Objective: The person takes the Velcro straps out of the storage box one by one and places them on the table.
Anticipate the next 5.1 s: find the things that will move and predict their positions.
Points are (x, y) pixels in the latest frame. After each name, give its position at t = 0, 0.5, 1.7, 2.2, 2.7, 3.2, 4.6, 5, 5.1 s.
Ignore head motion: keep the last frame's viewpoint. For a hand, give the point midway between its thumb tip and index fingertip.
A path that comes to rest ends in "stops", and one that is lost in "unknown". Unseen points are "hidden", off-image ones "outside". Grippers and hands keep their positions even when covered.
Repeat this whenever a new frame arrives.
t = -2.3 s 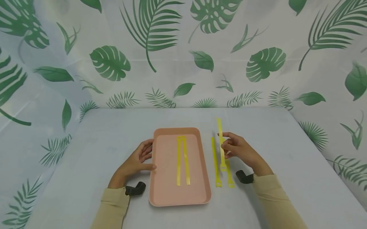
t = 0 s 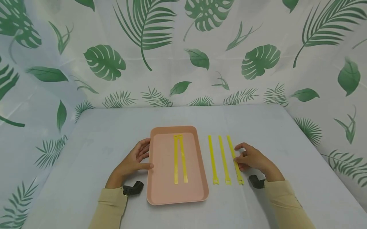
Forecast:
right hand: (240, 155) (239, 152) (216, 147) (209, 144) (203, 144) (196, 143) (179, 146) (181, 149) (181, 149)

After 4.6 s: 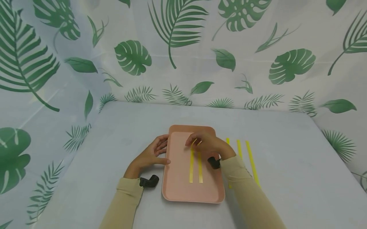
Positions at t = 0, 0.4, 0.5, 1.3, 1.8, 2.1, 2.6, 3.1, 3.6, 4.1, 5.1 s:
yellow Velcro strap: (192, 159) (192, 159) (192, 159) (186, 152) (189, 137) (188, 133) (191, 134) (196, 138) (199, 141) (207, 142) (224, 144)
right hand: (198, 146) (199, 149) (199, 150) (195, 149) (195, 138) (195, 136) (197, 135) (201, 137) (204, 137) (212, 139) (229, 140)

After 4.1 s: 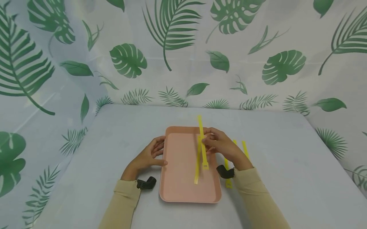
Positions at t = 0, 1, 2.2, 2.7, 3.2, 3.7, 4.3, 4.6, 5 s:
yellow Velcro strap: (203, 142) (219, 144) (239, 150) (247, 153) (253, 156) (259, 160) (259, 165) stops
right hand: (208, 139) (225, 140) (244, 147) (252, 149) (259, 153) (264, 157) (263, 161) stops

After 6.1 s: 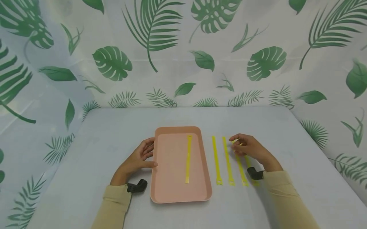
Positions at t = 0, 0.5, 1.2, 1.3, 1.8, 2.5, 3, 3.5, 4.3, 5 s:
yellow Velcro strap: (189, 159) (189, 159) (189, 159) (189, 159) (189, 159) (189, 159) (188, 159) (188, 155) (188, 134) (199, 129)
right hand: (236, 143) (226, 140) (213, 139) (212, 139) (203, 142) (191, 150) (193, 151) (196, 149) (192, 134) (204, 127)

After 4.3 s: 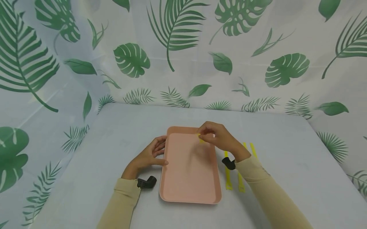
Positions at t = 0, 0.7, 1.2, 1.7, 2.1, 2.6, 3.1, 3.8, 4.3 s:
yellow Velcro strap: (201, 136) (212, 131) (218, 140) (226, 145) (232, 148) (237, 150) (243, 152) (252, 157) (260, 159)
right hand: (205, 136) (218, 130) (223, 135) (231, 141) (237, 143) (243, 145) (248, 147) (257, 151) (265, 154)

